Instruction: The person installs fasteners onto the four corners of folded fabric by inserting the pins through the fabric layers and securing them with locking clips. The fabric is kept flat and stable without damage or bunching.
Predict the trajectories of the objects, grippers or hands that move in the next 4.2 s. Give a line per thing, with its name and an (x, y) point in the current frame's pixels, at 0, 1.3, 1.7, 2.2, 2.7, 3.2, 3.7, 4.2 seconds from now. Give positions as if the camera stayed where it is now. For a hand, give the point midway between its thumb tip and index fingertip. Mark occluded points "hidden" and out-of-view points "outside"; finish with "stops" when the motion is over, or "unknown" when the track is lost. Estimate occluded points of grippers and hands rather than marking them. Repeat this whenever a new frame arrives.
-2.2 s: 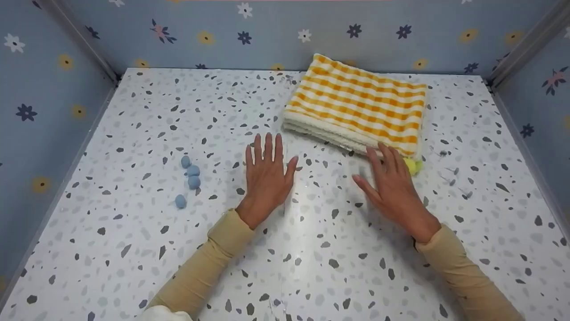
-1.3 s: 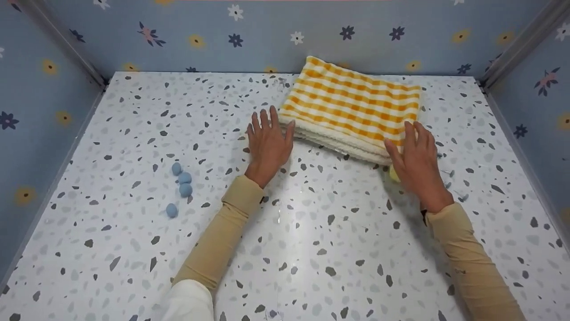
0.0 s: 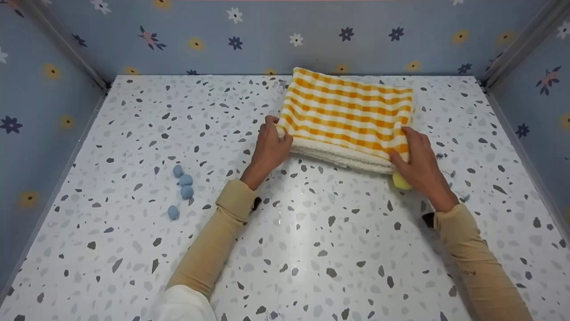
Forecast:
yellow checkered fleece fabric with pom-poms: (346, 119) (317, 159) (314, 164) stops
left hand: (277, 124) (255, 180) (252, 192) (261, 185) (318, 181) (353, 187) (370, 194) (369, 189)
right hand: (389, 135) (369, 168) (369, 174) (371, 175) (392, 162) (425, 154) (441, 163) (442, 171)

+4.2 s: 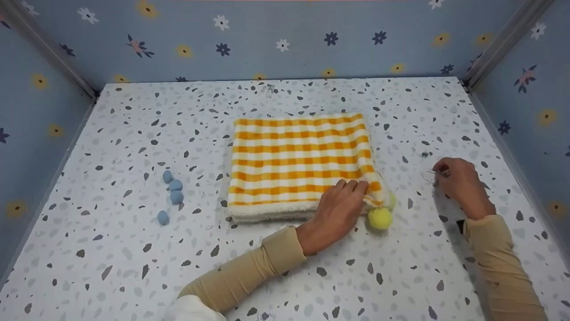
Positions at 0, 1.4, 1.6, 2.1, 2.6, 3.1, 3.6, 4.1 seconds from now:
small fastener pin: (436, 171) (389, 166) (378, 167) (357, 174) (348, 180) hidden hidden hidden
left hand: (356, 188) (336, 179) (335, 179) (323, 166) (326, 168) (331, 173) stops
right hand: (427, 169) (382, 164) (373, 166) (352, 174) (342, 180) (341, 172) (339, 180) (339, 184)

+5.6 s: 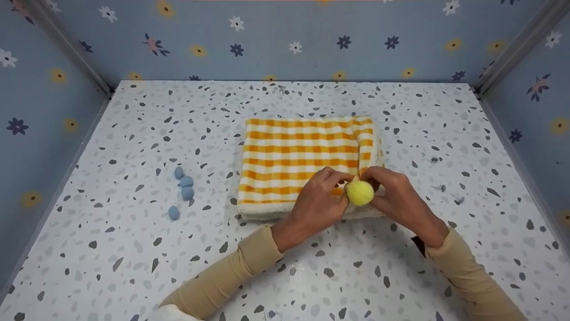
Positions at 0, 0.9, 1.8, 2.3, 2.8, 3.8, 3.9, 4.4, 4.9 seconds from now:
blue oval locking clip: (187, 193) (187, 193) hidden hidden hidden (235, 161) (241, 161) (291, 166) (335, 175)
left hand: (343, 182) (255, 162) (198, 169) (194, 178) (199, 182) (235, 154) (243, 154) (294, 161) (336, 170)

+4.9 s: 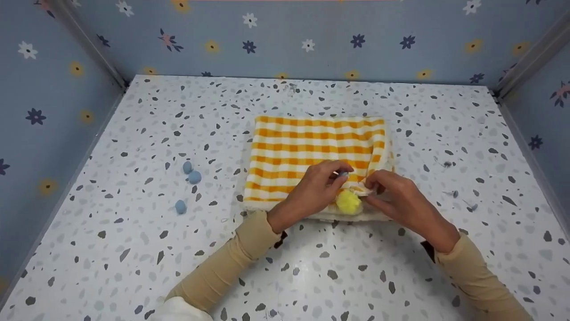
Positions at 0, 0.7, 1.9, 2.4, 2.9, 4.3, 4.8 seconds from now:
blue oval locking clip: (343, 176) hidden hidden hidden hidden hidden (302, 129)
left hand: (344, 171) (354, 173) (347, 179) (347, 161) (333, 138) (297, 135) (302, 138)
right hand: (359, 191) (360, 192) (360, 185) (349, 155) (341, 137) (320, 133) (332, 138)

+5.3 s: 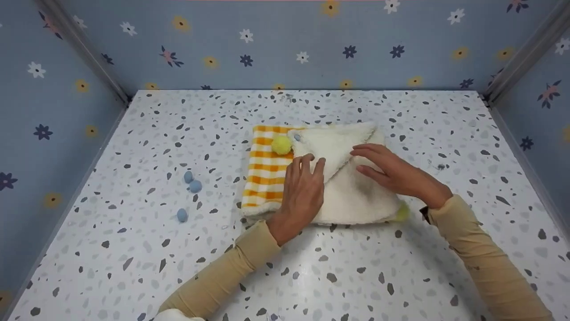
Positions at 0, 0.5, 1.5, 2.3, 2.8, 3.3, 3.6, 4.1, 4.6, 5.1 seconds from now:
small fastener pin: (447, 194) (447, 194) (447, 194) (447, 194) (445, 194) (440, 192) (433, 190) (412, 189) (396, 188) (381, 189)
left hand: (315, 165) (345, 183) (367, 190) (352, 184) (347, 180) (345, 173) (345, 174) (346, 176) (350, 178) (351, 178)
right hand: (348, 158) (369, 177) (405, 185) (440, 185) (440, 196) (435, 192) (427, 191) (406, 189) (392, 190) (378, 191)

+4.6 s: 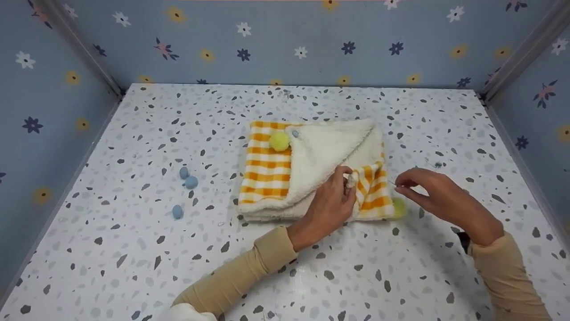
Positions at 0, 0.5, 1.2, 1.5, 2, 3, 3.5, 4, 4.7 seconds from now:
small fastener pin: (395, 185) (380, 187) hidden hidden hidden hidden hidden hidden hidden
left hand: (348, 176) (349, 176) (353, 178) (353, 178) (355, 181) (330, 178) (285, 165) (235, 158) (194, 170)
right hand: (390, 187) (376, 189) (363, 189) (358, 183) (355, 186) (361, 191) stops

